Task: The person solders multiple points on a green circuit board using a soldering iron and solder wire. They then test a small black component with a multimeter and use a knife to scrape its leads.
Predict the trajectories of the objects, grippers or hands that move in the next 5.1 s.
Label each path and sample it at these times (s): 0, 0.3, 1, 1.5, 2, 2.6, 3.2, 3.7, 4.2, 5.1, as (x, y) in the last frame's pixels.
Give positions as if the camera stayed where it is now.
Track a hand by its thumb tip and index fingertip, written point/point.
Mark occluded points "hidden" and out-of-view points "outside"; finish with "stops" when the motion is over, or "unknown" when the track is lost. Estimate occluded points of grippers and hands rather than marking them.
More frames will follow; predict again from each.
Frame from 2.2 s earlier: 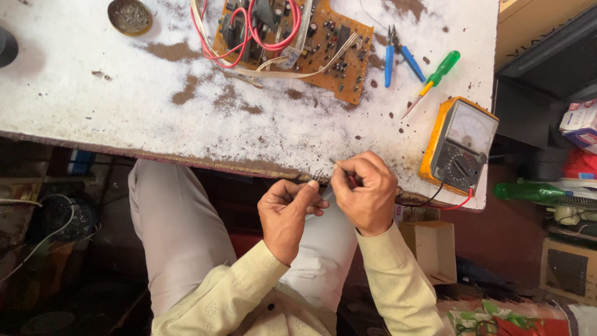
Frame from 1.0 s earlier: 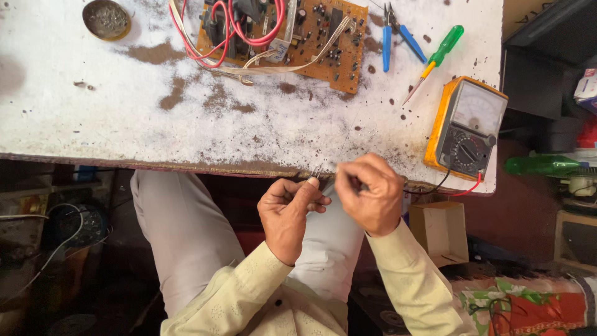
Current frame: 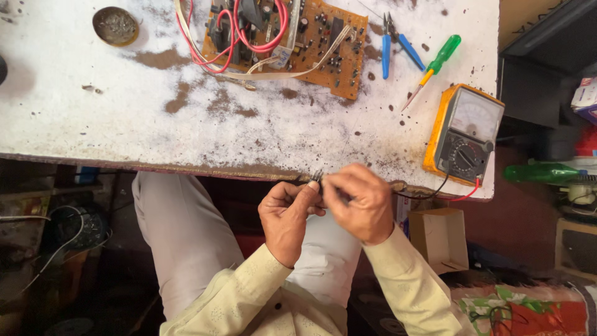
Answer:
small black three-legged component: (315, 180) (316, 180) (300, 198) (239, 214) (225, 232) (247, 216) (258, 233) (267, 245) (266, 250) hidden
red-handled knife: (340, 191) (339, 188) (349, 160) (292, 133) stops
wooden tool drawer: hidden hidden hidden hidden (233, 156) (235, 181) (236, 183) (238, 193) (233, 191) (233, 191)
long flat dark metal strip: hidden hidden hidden hidden hidden (135, 219) (135, 219) (135, 219) (203, 203) (244, 178)
left hand: (310, 185)/(306, 198) (312, 187)/(309, 198) (296, 204)/(297, 198) (236, 218)/(239, 211) (220, 234)/(222, 229) (241, 215)/(247, 209) (260, 228)/(263, 224) (266, 247)/(266, 243) (267, 252)/(268, 249) (270, 250)/(267, 241)
right hand: (328, 181)/(327, 177) (328, 176)/(328, 175) (339, 159)/(339, 146) (264, 203)/(266, 196) (235, 158)/(242, 146) (250, 212)/(243, 193) (261, 230)/(248, 201) (273, 245)/(253, 223) (258, 196)/(257, 183) (220, 220)/(225, 220)

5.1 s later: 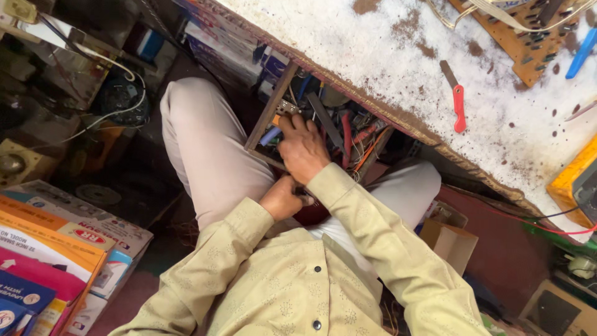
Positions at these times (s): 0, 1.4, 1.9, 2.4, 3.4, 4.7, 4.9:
small black three-legged component: hidden hidden (343, 143) (374, 151) stops
wooden tool drawer: (319, 126) (329, 113) (344, 111) (344, 111) hidden hidden hidden
small thin metal file: hidden hidden (370, 153) (388, 167) (388, 160) stops
left hand: (312, 201)/(312, 192) (341, 127)/(338, 122) (336, 137)/(346, 127) (366, 142)/(371, 137) stops
right hand: (285, 153)/(288, 155) (391, 87)/(392, 84) (365, 166)/(361, 157) (389, 177)/(391, 171) (385, 165)/(390, 162) stops

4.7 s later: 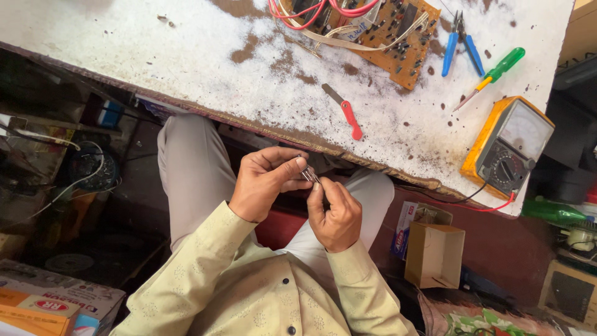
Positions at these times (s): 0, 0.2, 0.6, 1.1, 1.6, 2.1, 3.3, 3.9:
small thin metal file: (315, 177) (315, 178) (311, 178) (318, 178) (318, 184) (316, 181) (319, 178) (337, 180)
right hand: (316, 184)/(320, 178) (315, 184)/(319, 179) (312, 184)/(316, 186) (317, 185)/(321, 178) (316, 189)/(321, 184) (314, 187)/(318, 182) (320, 187)/(322, 182) (342, 188)/(341, 181)

